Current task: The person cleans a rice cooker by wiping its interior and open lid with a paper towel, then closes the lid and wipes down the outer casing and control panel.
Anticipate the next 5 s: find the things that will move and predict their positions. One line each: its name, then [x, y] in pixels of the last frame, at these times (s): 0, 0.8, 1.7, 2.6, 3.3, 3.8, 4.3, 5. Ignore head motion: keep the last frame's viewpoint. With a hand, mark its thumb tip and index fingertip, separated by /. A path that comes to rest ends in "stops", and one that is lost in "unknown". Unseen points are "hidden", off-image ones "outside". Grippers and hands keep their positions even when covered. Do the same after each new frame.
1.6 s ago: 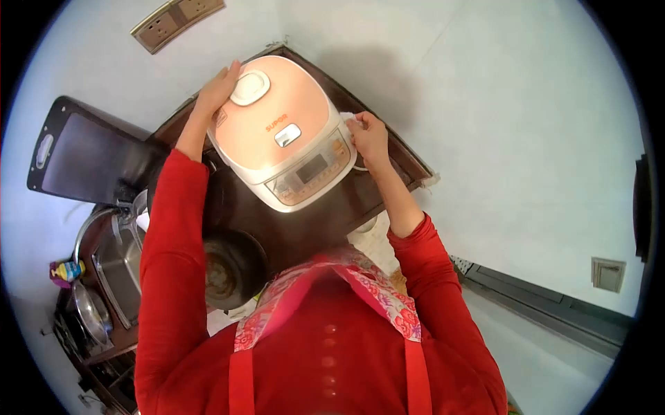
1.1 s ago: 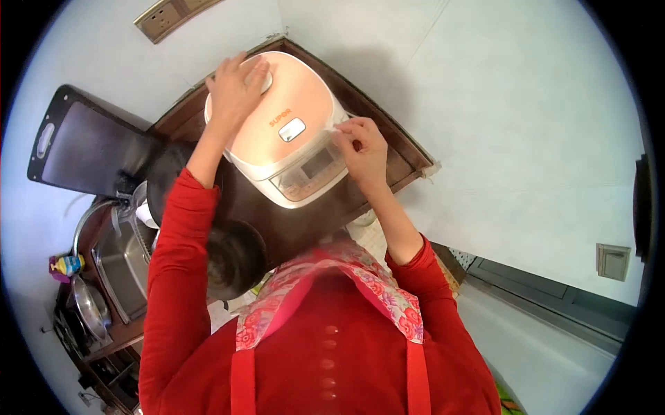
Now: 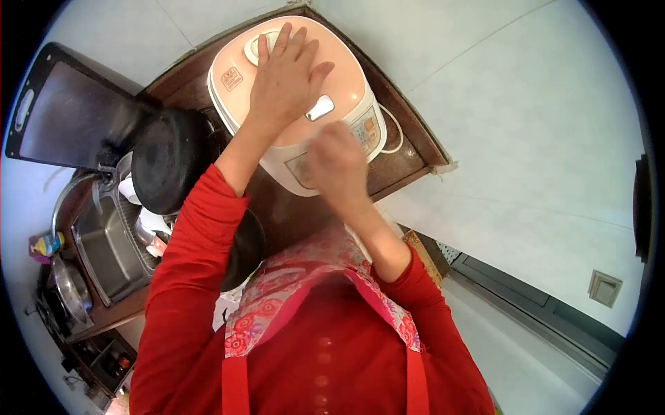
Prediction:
crumpled white paper towel: hidden hidden hidden hidden [336, 139] [359, 121] [380, 105] [380, 106]
right hand: [315, 148]/[320, 149] [326, 140]/[330, 143] [345, 141]/[344, 136] [346, 135]/[346, 134] [327, 157]/[329, 154] [370, 117]/[372, 115] [380, 115]/[381, 112] [381, 120]/[382, 111]

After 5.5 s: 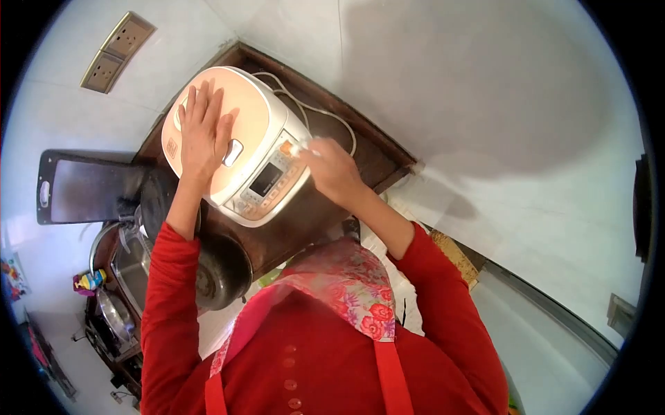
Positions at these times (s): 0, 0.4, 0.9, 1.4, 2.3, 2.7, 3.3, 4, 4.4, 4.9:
crumpled white paper towel: [300, 148] [304, 152] [293, 130] [305, 146] [322, 137] [290, 190] [309, 161] [304, 158] [296, 160] [309, 142]
right hand: [309, 162]/[303, 153] [309, 162]/[305, 152] [295, 146]/[289, 135] [310, 163]/[306, 150] [327, 144]/[329, 141] [292, 199]/[290, 194] [306, 170]/[306, 170] [307, 162]/[308, 164] [300, 168]/[302, 168] [311, 155]/[312, 155]

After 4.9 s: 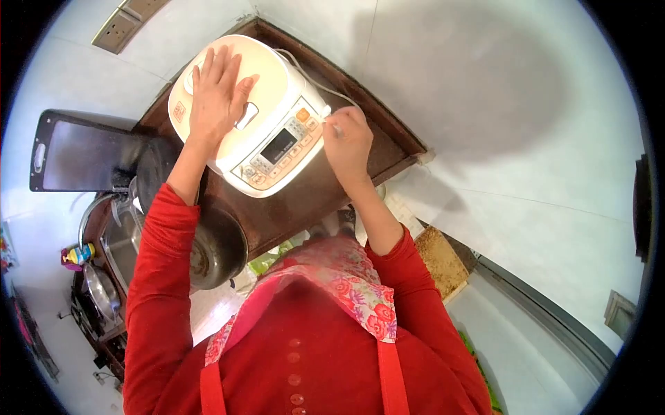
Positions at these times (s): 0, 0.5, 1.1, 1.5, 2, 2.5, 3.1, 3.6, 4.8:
crumpled white paper towel: [326, 114] [310, 137] [309, 139] [314, 129] [333, 145] [318, 156] [315, 176] [320, 184] [309, 138]
left hand: [252, 79]/[236, 57] [252, 80]/[236, 56] [252, 79]/[236, 56] [251, 79]/[235, 57] [241, 87]/[249, 65] [314, 176]/[303, 157] [298, 170]/[299, 164] [305, 178]/[307, 173] [207, 73]/[205, 63]
right hand: [328, 127]/[329, 128] [316, 143]/[317, 145] [317, 145]/[316, 144] [320, 138]/[322, 141] [343, 135]/[334, 131] [328, 152]/[319, 135] [331, 181]/[325, 166] [333, 182]/[329, 180] [312, 138]/[313, 132]

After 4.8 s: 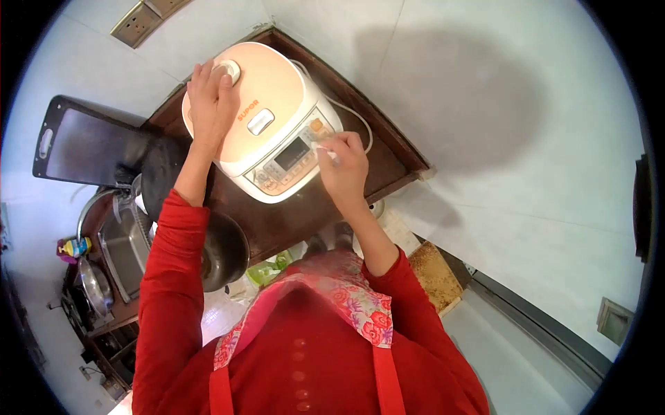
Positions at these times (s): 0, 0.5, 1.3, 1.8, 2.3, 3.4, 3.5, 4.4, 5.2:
crumpled white paper towel: [321, 150] [323, 145] [311, 133] [308, 136] [325, 113] [324, 109] [309, 126] [298, 136] [337, 113]
right hand: [324, 151]/[326, 145] [325, 149]/[326, 143] [316, 134]/[315, 130] [306, 134]/[308, 131] [322, 114]/[323, 112] [320, 114]/[320, 111] [311, 122]/[310, 119] [299, 132]/[299, 132] [296, 142]/[291, 140]

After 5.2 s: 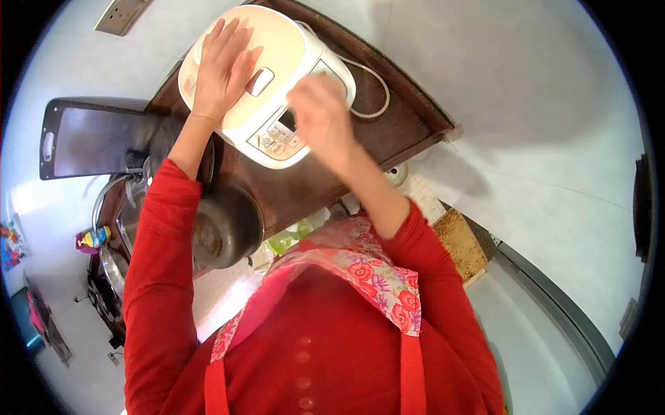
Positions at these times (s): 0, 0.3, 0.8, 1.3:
crumpled white paper towel: [342, 66] [358, 57] [330, 76] [316, 118]
right hand: [298, 100]/[292, 99] [350, 54]/[359, 44] [332, 76]/[328, 78] [325, 122]/[323, 126]

